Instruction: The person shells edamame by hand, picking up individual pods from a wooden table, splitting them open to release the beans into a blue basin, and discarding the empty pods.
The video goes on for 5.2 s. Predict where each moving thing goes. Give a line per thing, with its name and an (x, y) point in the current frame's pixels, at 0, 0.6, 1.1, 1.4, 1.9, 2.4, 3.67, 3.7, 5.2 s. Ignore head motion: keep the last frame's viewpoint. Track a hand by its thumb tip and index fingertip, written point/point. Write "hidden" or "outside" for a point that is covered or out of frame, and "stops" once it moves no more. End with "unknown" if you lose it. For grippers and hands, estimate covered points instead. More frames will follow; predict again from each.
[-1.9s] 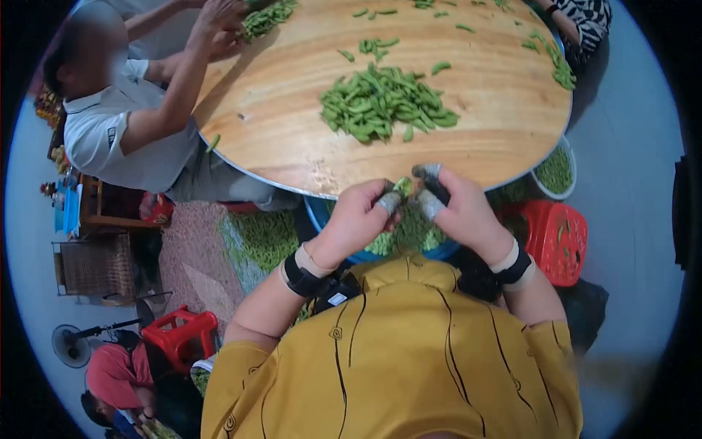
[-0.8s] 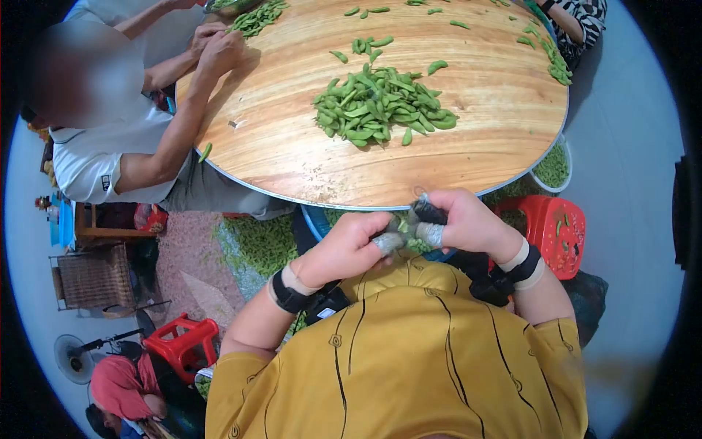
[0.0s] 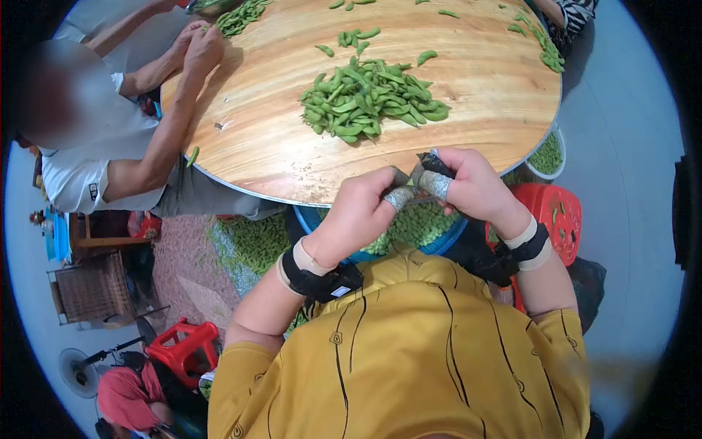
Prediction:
green edamame pod: (411, 184) (406, 179) (402, 179) (402, 186) (370, 227) (335, 206) hidden hidden hidden
green edamame pod: hidden hidden hidden hidden hidden hidden (390, 178) (391, 178) (383, 196)
left hand: (400, 195)/(403, 185) (393, 191)/(401, 184) (388, 187)/(395, 185) (385, 189)/(393, 195) (363, 230)/(358, 238) (333, 216)/(327, 209) (385, 192)/(394, 192) (386, 192)/(393, 192) (371, 214)/(384, 210)
right hand: (424, 180)/(419, 182) (432, 201)/(410, 177) (418, 200)/(399, 187) (413, 202)/(404, 186) (400, 216)/(406, 205) (396, 136)/(402, 131) (423, 203)/(397, 184) (423, 203)/(397, 185) (420, 204)/(419, 188)

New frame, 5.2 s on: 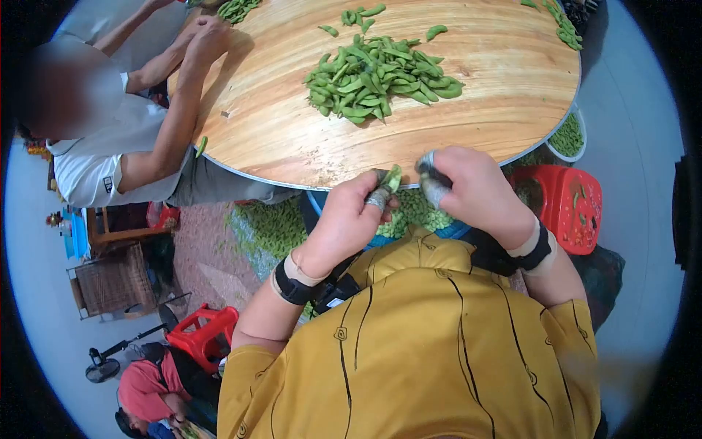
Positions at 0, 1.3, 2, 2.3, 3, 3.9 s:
green edamame pod: hidden hidden (408, 185) (413, 155) (414, 162) (409, 160)
left hand: (380, 198)/(394, 194) (370, 210)/(371, 198) (407, 169)/(420, 182) (408, 169)/(415, 162) (399, 173)/(401, 163) (403, 178)/(402, 167)
right hand: (433, 188)/(431, 170) (427, 111)/(435, 102) (437, 168)/(423, 152) (444, 166)/(426, 143) (438, 178)/(413, 159) (435, 179)/(413, 165)

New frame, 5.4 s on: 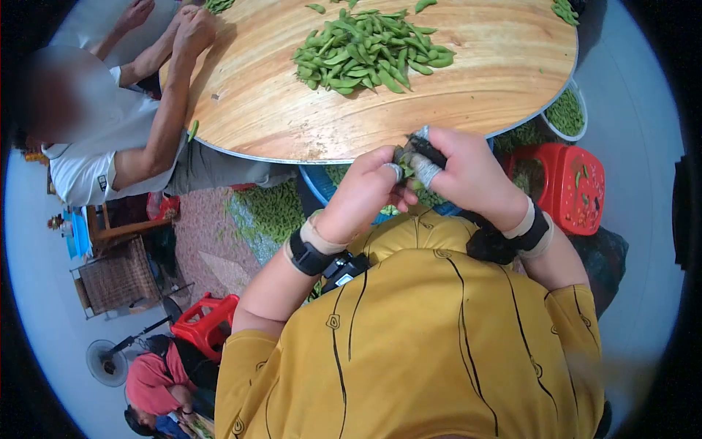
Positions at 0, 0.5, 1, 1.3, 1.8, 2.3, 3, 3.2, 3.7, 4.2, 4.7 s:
green edamame pod: (405, 169) (419, 155) (414, 158) (415, 162) (410, 152) (418, 156) hidden hidden hidden hidden hidden
green edamame pod: hidden hidden hidden hidden hidden hidden hidden hidden (400, 122) (411, 128) (412, 136)
left hand: (396, 173)/(416, 164) (422, 186)/(429, 172) (403, 170)/(412, 167) (406, 170)/(419, 176) (409, 169)/(405, 171) (413, 174)/(418, 177) (303, 239)/(290, 235) (350, 208)/(342, 200) (400, 140)/(410, 140) (403, 153)/(412, 154) (403, 158)/(406, 159)
right hand: (421, 162)/(422, 152) (433, 143)/(430, 149) (441, 146)/(434, 126) (427, 162)/(417, 157) (420, 151)/(416, 149) (431, 169)/(426, 163) (415, 110)/(420, 98) (412, 72)/(420, 61) (439, 144)/(426, 131) (442, 152)/(416, 135) (434, 147)/(408, 136)

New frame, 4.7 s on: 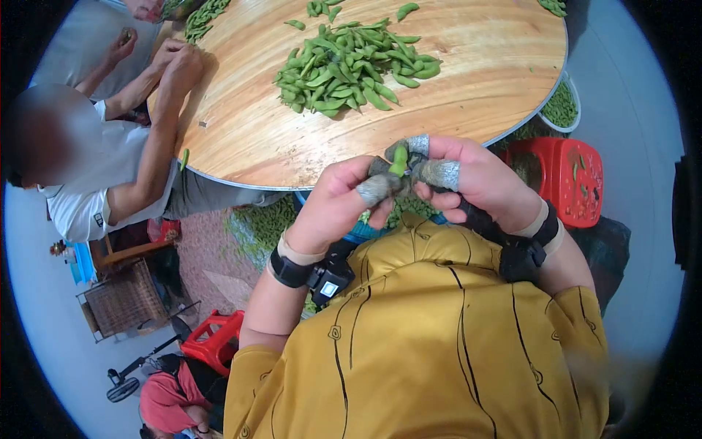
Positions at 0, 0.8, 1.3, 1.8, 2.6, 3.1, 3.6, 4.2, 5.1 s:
green edamame pod: (399, 160) (405, 175) (366, 223) hidden hidden hidden hidden hidden hidden
green edamame pod: (386, 93) (386, 93) (386, 93) (383, 94) (400, 128) (402, 144) (401, 144) (398, 161) (388, 176)
broad green edamame pod: (375, 99) (375, 99) (375, 99) (376, 107) (376, 117) stops
left hand: (391, 184)/(395, 182) (372, 213)/(405, 199) (345, 242)/(355, 239) (359, 208)/(360, 196) (397, 162)/(414, 157) (383, 159)/(402, 169) (380, 170)/(378, 154) (385, 177)/(397, 174) (363, 210)/(387, 185)
right hand: (421, 171)/(394, 162) (413, 185)/(413, 159) (416, 204)/(419, 190) (399, 105)/(406, 90) (429, 157)/(406, 142) (428, 150)/(399, 141) (417, 157)/(395, 150) (415, 166)/(402, 152) (409, 194)/(411, 179)

